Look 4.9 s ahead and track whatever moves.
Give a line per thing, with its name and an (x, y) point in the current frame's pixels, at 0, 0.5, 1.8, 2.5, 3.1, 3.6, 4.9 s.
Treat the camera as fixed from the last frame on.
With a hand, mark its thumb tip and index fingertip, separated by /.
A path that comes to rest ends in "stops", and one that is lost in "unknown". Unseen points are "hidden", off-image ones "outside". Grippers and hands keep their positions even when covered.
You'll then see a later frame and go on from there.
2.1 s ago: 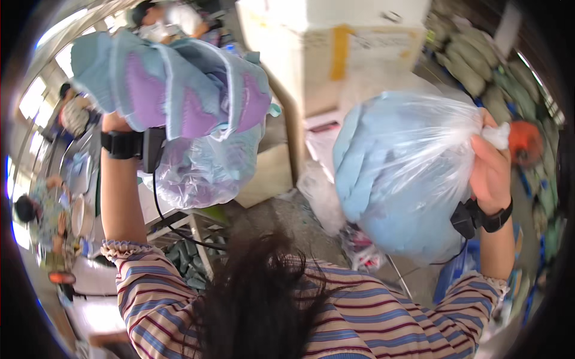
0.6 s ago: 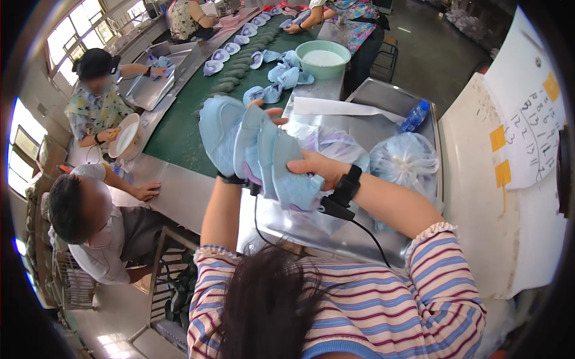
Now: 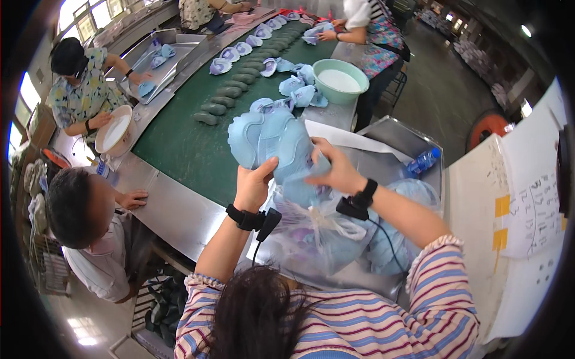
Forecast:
clear plastic bag for blue and purple shoe uppers: (314, 235) (314, 235) (314, 235) (314, 235) (314, 235) (288, 217) (299, 224)
stack of blue and purple shoe uppers: (274, 148) (245, 137) (211, 156) (180, 145) (148, 122) stops
stack of blue and purple shoe uppers: hidden hidden (263, 156) (244, 139) stops
left hand: (273, 159)/(266, 141) (244, 149)/(239, 138) (215, 179)/(217, 160) (178, 149)/(176, 147) (148, 286)/(197, 295) (80, 322)/(74, 316) (284, 215)/(280, 214)
right hand: (306, 181)/(310, 162) (295, 179)/(297, 169) (261, 146)/(249, 135) (280, 123)/(286, 113) (348, 181)/(345, 173) (303, 222)/(311, 214) (318, 225)/(317, 221)

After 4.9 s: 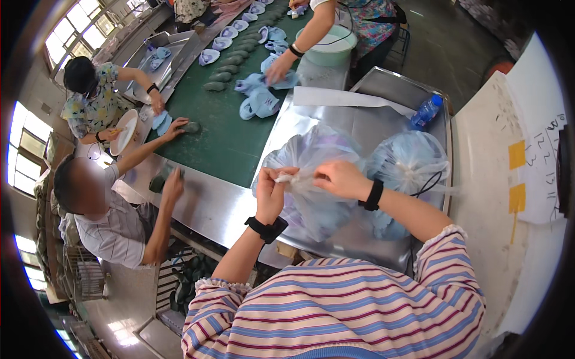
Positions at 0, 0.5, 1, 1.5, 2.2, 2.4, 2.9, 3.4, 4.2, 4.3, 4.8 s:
clear plastic bag for blue and purple shoe uppers: (313, 184) (309, 181) (301, 185) (296, 188) (295, 181) (292, 173) (311, 125) (290, 159) (296, 172) (290, 166) (339, 173)
left hand: (283, 177)/(277, 176) (283, 180)/(276, 182) (279, 187)/(279, 179) (258, 182)/(249, 176) (216, 173)/(217, 183) (224, 167)/(225, 164) (190, 168)/(195, 178) (263, 188)/(255, 170) (272, 124)/(276, 120) (262, 106)/(266, 101) (308, 66)/(315, 33)
right hand: (317, 184)/(318, 180) (312, 183)/(326, 180) (367, 134)/(360, 137) (327, 168)/(334, 163) (371, 127)/(367, 125) (362, 105)/(353, 107) (377, 25)/(368, 18) (319, 200)/(308, 191) (375, 111)/(369, 109) (385, 102)/(377, 99) (406, 89)/(400, 81)

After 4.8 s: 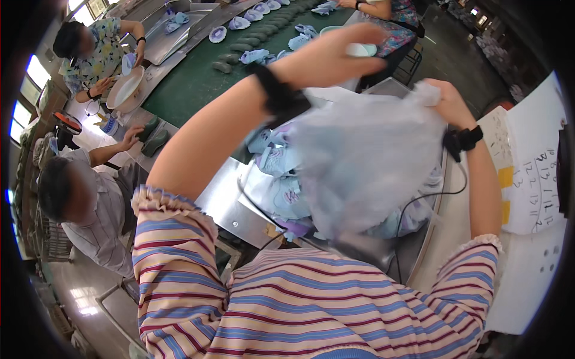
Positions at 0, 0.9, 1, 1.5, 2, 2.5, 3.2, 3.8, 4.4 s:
clear plastic bag for blue and purple shoe uppers: (368, 157) (406, 173) (408, 173) (382, 142) stops
small bunch of blue and purple shoe uppers: hidden (238, 93) (238, 91) (245, 67) stops
stack of blue and purple shoe uppers: hidden (259, 151) (259, 151) (259, 151) (259, 151) (248, 124) (225, 95) (159, 71) (159, 71)
blue and purple shoe upper: hidden (237, 174) (237, 174) (237, 174) (237, 174) (237, 174) (237, 174) (237, 174) (229, 166)
left hand: (373, 60)/(383, 37) (234, 109)/(224, 113) (239, 110)/(229, 114) (254, 134)/(246, 122) (248, 114)/(246, 109) (240, 123)/(244, 123) (231, 112)/(228, 104) (222, 152)/(226, 139) (232, 193)/(221, 163)
right hand: (426, 102)/(422, 95) (421, 174)/(422, 156) (424, 175)/(424, 157) (287, 117)/(285, 113) (308, 140)/(295, 124) (259, 134)/(264, 120) (253, 109)/(255, 87) (303, 160)/(296, 144) (266, 144)/(265, 137)

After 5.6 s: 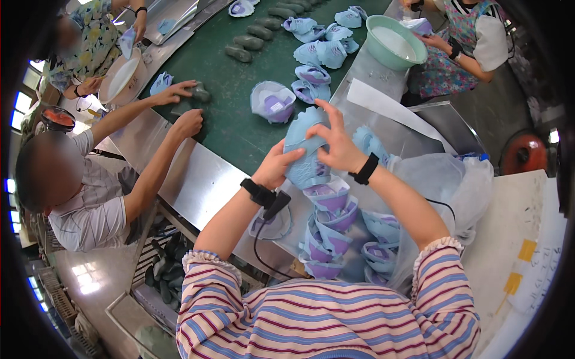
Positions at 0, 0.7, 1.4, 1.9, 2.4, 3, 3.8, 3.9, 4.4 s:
stack of blue and purple shoe uppers: (307, 148) (240, 112) hidden hidden hidden hidden hidden hidden hidden
blue and purple shoe upper: (272, 220) (272, 220) (252, 175) (250, 166) (278, 160) (249, 147) (205, 119) (173, 78) (178, 88)
small bunch of blue and purple shoe uppers: (331, 199) (331, 199) (322, 193) (333, 179) (326, 166) (320, 114) (296, 139) stops
stack of blue and purple shoe uppers: (323, 244) (323, 244) (323, 244) (323, 244) (323, 244) (323, 244) (323, 246) (328, 239) (309, 165)
left hand: (295, 143)/(305, 138) (220, 121)/(226, 117) (246, 182)/(246, 174) (240, 172)/(243, 167) (277, 167)/(280, 159) (269, 175)/(260, 172) (192, 112)/(197, 106) (172, 85)/(173, 80) (285, 168)/(292, 166)
right hand: (323, 147)/(313, 136) (320, 102)/(311, 83) (322, 210)/(332, 192) (332, 169)/(329, 161) (348, 151)/(340, 138) (333, 124)/(336, 111) (316, 240)/(324, 231) (326, 233)/(332, 226) (334, 173)/(331, 152)

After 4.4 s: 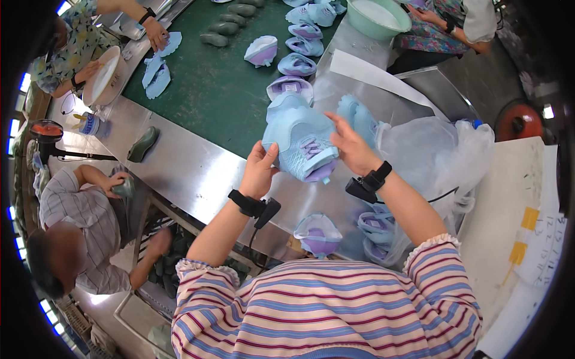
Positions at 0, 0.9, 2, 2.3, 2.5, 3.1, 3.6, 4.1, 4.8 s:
stack of blue and purple shoe uppers: (301, 139) (248, 160) (174, 65) (150, 57) stops
small bunch of light blue shoe uppers: (358, 118) (358, 118) (358, 118) (358, 118) (358, 118) (356, 131) (349, 132) (311, 112) (332, 97)
left hand: (277, 144)/(283, 141) (236, 165)/(223, 155) (163, 74)/(156, 71) (212, 58)/(204, 51) (266, 88)/(260, 80) (261, 64)/(262, 60) (349, 131)/(335, 113) (281, 104)/(285, 96) (238, 98)/(240, 97)
right hand: (328, 145)/(322, 124) (303, 247)/(301, 231) (310, 132)/(304, 115) (347, 162)/(340, 149) (339, 177)/(329, 162) (384, 142)/(388, 129) (378, 158)/(382, 130) (345, 133)/(333, 116) (330, 124)/(342, 92)

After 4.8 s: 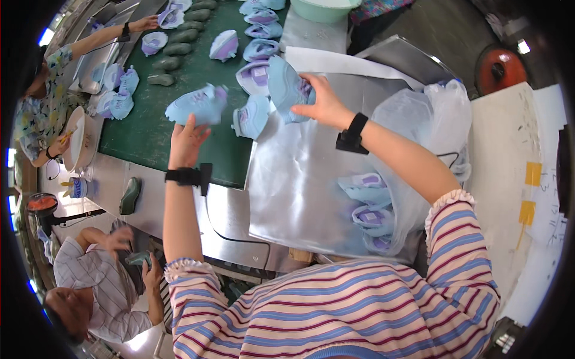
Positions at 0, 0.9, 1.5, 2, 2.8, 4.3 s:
small bunch of light blue shoe uppers: (289, 88) (264, 124) stops
stack of blue and purple shoe uppers: (370, 208) (369, 210) (342, 177) (343, 173) (360, 178) (272, 226)
blue and purple shoe upper: hidden (305, 222) (193, 145) (148, 56) stops
blue and purple shoe upper: hidden hidden hidden hidden (239, 173) (224, 168)
left hand: (195, 115)/(199, 114) (288, 250)/(302, 233) (180, 159)/(174, 154) (282, 199)/(290, 174) (246, 184)/(239, 179) (211, 189)/(215, 174)
right hand: (291, 114)/(295, 79) (372, 204)/(361, 193) (362, 178)/(353, 162) (357, 170)/(350, 152) (372, 176)/(374, 160) (311, 218)/(303, 224)

